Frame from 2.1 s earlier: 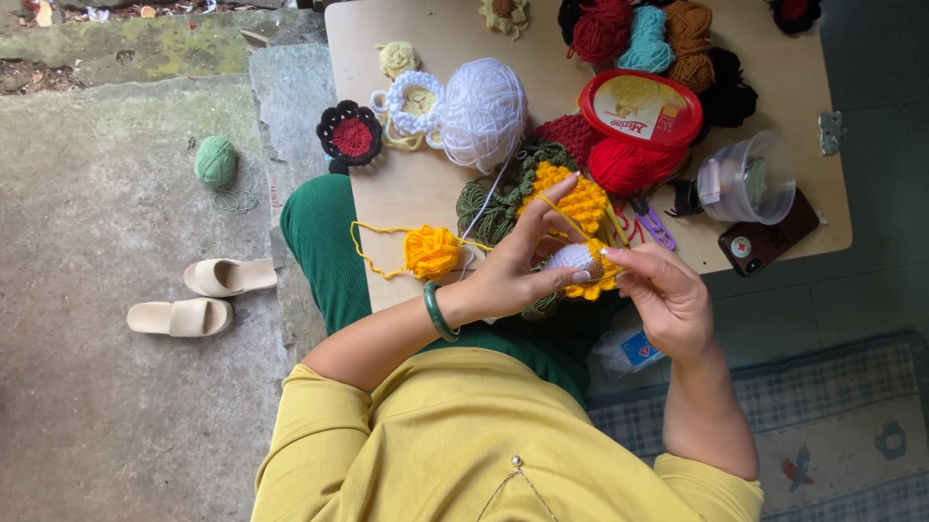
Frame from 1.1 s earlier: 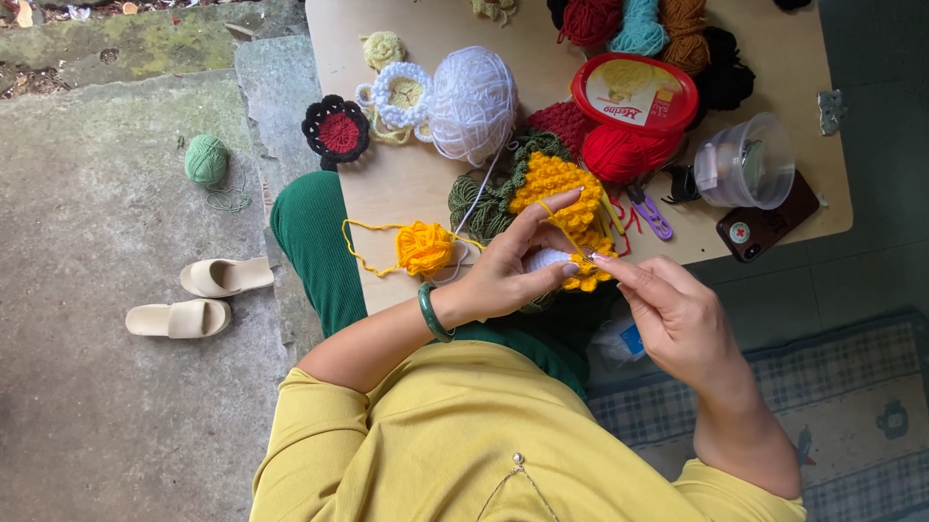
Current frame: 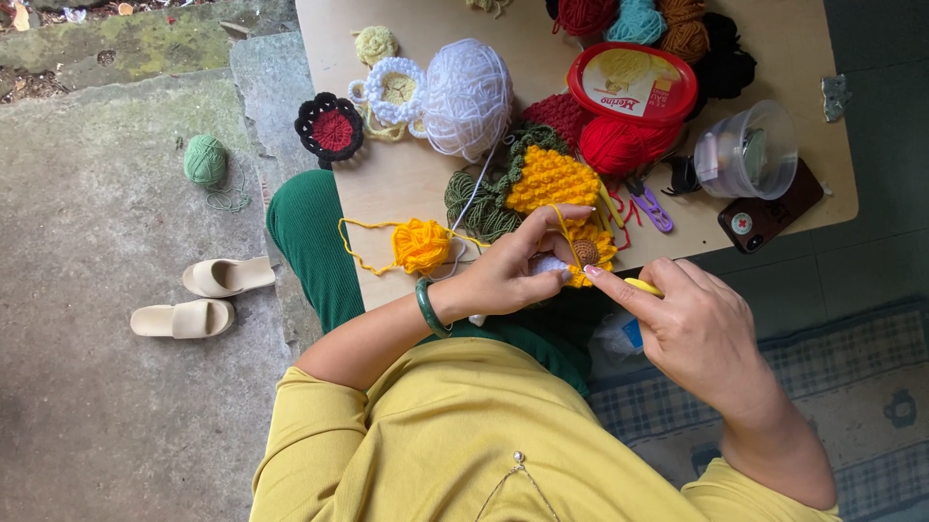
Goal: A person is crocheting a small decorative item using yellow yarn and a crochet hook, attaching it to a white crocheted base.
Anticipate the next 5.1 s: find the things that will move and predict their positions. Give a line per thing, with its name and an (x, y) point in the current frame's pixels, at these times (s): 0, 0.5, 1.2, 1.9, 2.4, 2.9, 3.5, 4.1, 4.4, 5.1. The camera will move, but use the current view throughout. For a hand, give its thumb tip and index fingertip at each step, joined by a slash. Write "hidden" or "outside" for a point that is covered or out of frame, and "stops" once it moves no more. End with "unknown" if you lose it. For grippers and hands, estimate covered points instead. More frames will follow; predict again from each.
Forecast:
yellow-handled crochet hook: (636, 286) (631, 290) (625, 289) (622, 287) (606, 279) (609, 282) (596, 290) (615, 299) stops
left hand: (567, 274)/(587, 213) (566, 285)/(595, 227) (563, 290)/(597, 240) (579, 278)/(596, 233) (578, 284)/(596, 228) (581, 288)/(593, 223) (580, 297)/(584, 221) (571, 298)/(572, 230) (573, 300)/(567, 235) (568, 292)/(571, 242)
right hand: (645, 297)/(595, 275) (639, 295)/(589, 283) (635, 289)/(589, 293) (623, 291)/(594, 286) (610, 292)/(602, 273) (608, 288)/(617, 272) (597, 297)/(588, 289) (611, 299)/(580, 290) (613, 303)/(582, 290) (617, 304)/(586, 290)

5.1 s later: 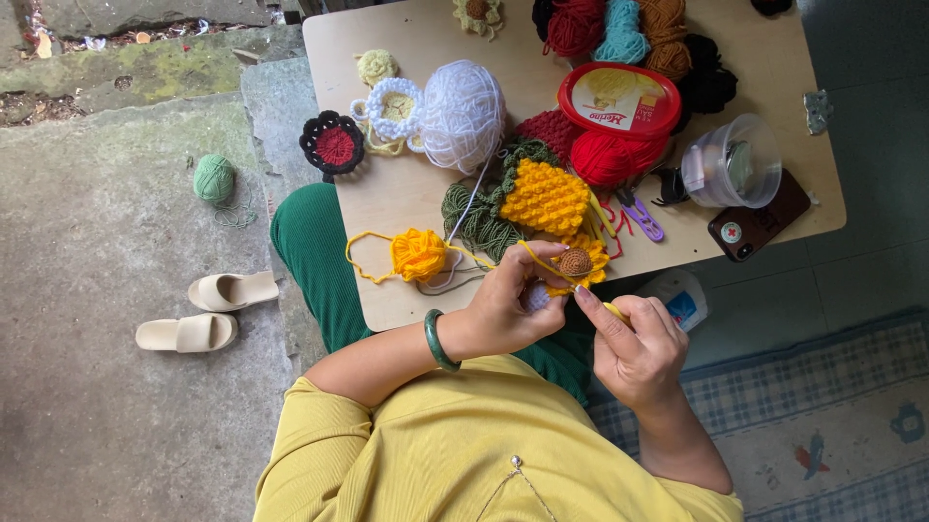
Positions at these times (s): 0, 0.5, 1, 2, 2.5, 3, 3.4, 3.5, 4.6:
yellow-handled crochet hook: (610, 309) (595, 291) (591, 296) (579, 280) (579, 285) (593, 288) (611, 295) (612, 295) (603, 296)
left hand: (561, 297)/(562, 248) (562, 281)/(577, 255) (554, 269)/(533, 208) (562, 277)/(533, 191) (553, 279)/(531, 187) (546, 276)/(543, 189) (551, 278)/(553, 200) (550, 277)/(553, 202) (547, 285)/(572, 228)
right hand: (608, 308)/(578, 294) (594, 300)/(575, 278) (575, 288)/(590, 269) (581, 285)/(603, 263) (579, 292)/(577, 277) (591, 296)/(581, 285) (599, 295)/(587, 285) (600, 295)/(588, 287) (612, 304)/(594, 300)

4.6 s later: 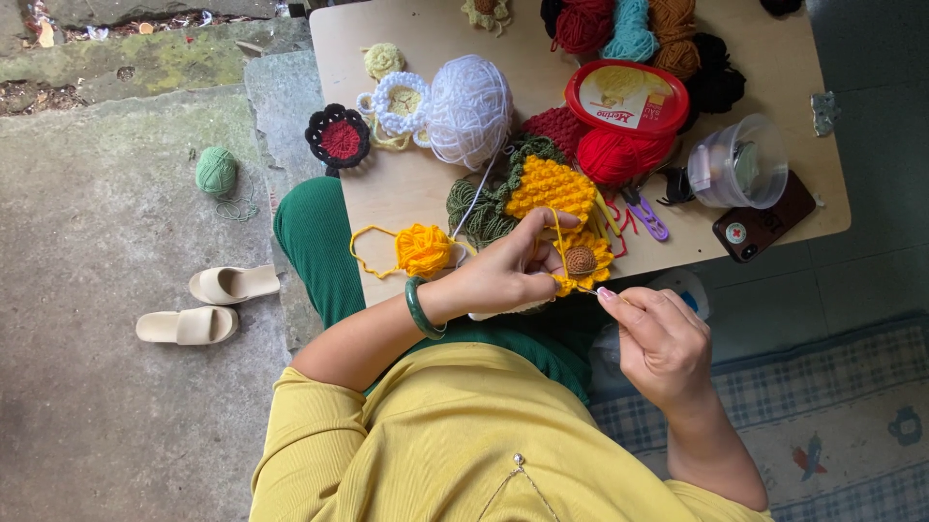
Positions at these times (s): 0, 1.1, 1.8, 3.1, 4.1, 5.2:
yellow-handled crochet hook: (610, 296) (585, 286) (582, 285) (589, 295) (572, 307) (634, 225)
white crocheted piece with yellow sunflower: (579, 264) (570, 268) (573, 262) (576, 264) (523, 317) (582, 265)
left hand: (552, 283)/(579, 227) (572, 279)/(570, 211) (551, 283)/(568, 225) (541, 286)/(579, 248) (527, 344)/(506, 231) (622, 222)/(633, 138)
right hand: (618, 304)/(600, 300) (592, 294)/(591, 256) (594, 301)/(582, 286) (604, 308)/(587, 299) (601, 330)/(572, 305) (641, 237)/(653, 200)

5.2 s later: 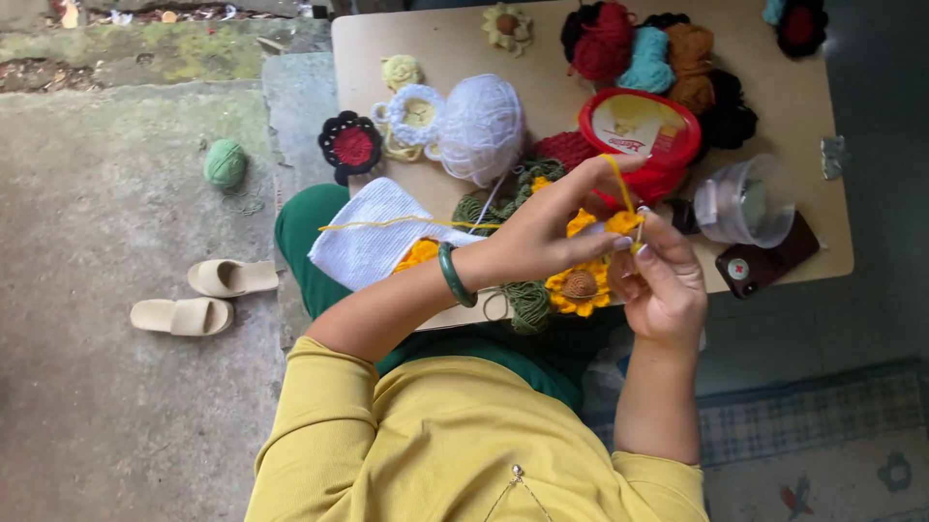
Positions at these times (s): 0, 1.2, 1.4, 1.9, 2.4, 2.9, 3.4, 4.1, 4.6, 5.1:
yellow-handled crochet hook: (639, 239) (586, 279) (588, 277) (595, 275) (584, 277) (622, 296) (626, 293) (603, 271) (639, 295) (615, 294)
left hand: (626, 235)/(643, 152) (564, 277)/(573, 235) (567, 277)/(573, 237) (560, 270)/(581, 213) (563, 275)/(579, 222) (574, 271)/(588, 233) (584, 265)/(583, 211) (593, 267)/(587, 197) (579, 270)/(597, 202) (591, 277)/(624, 226)
right hand: (645, 251)/(659, 215) (598, 289)/(582, 269) (606, 290)/(585, 265) (600, 278)/(584, 251) (614, 294)/(585, 275) (616, 306)/(590, 284) (618, 287)/(595, 262) (603, 282)/(609, 266) (631, 290)/(610, 264) (622, 302)/(618, 267)

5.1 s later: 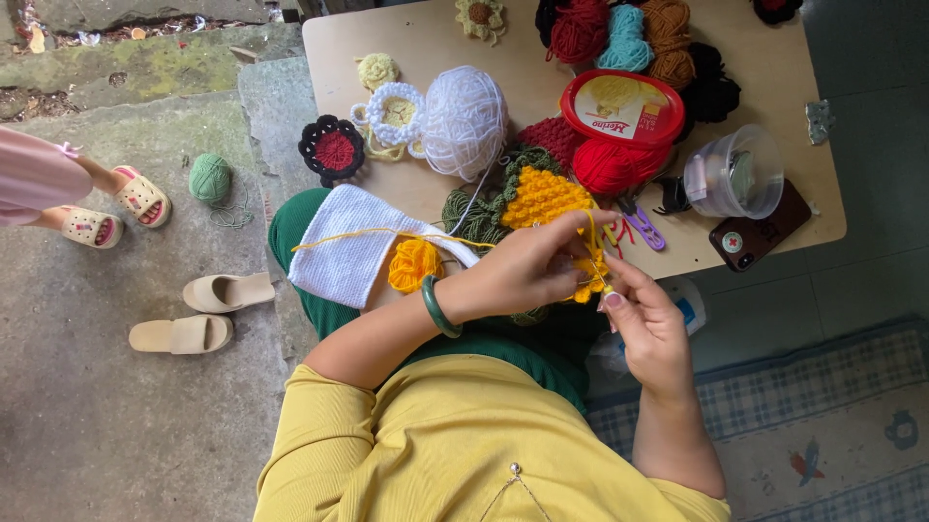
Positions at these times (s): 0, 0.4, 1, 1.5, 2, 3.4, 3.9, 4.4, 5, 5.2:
yellow-handled crochet hook: (607, 289) (602, 275) (600, 274) (606, 286) (593, 266) (568, 256) (564, 252) (568, 249) (591, 277) (581, 273)
white crocheted piece with yellow sunflower: (588, 276) (581, 272) (578, 274) (583, 272) (569, 271) (551, 268) (553, 271) (554, 266) (566, 272) (566, 274)
left hand: (581, 275)/(609, 222) (580, 268)/(604, 215) (560, 262)/(597, 227) (583, 276)/(608, 242) (557, 255)/(572, 218) (547, 250)/(539, 209) (550, 249)/(540, 205) (551, 245)/(545, 187) (552, 257)/(568, 215) (560, 267)/(587, 236)
right hand: (614, 297)/(607, 262) (606, 281)/(615, 253) (605, 287)/(599, 273) (612, 292)/(608, 260) (599, 274)/(592, 248) (576, 270)/(557, 248) (567, 271)/(558, 245) (570, 258)/(573, 239) (592, 283)/(578, 254) (589, 277)/(583, 244)

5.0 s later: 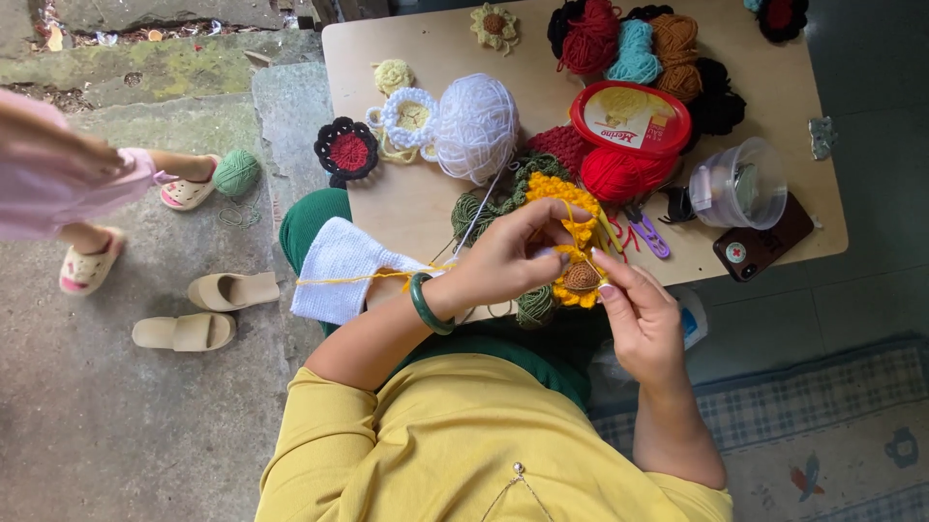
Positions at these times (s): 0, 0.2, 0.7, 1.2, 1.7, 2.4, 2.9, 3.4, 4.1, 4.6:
yellow-handled crochet hook: (602, 280) (592, 276) (595, 277) (597, 292) (604, 281) (596, 270) (591, 270) (587, 263) stops
left hand: (565, 259)/(582, 218) (574, 269)/(601, 238) (570, 265)/(588, 223) (562, 274)/(591, 248) (582, 269)/(597, 234) (573, 260)/(574, 239) (572, 257)/(574, 236) (568, 253)/(579, 242) (565, 245)/(574, 219) (571, 248)/(569, 198)
right hand: (603, 286)/(591, 257) (600, 281)/(595, 248) (595, 279)/(593, 266) (607, 303)/(599, 289) (609, 286)/(604, 258) (608, 287)/(587, 262) (605, 290)/(586, 264) (593, 280)/(580, 251) (579, 271)/(579, 240) (581, 273)/(586, 240)

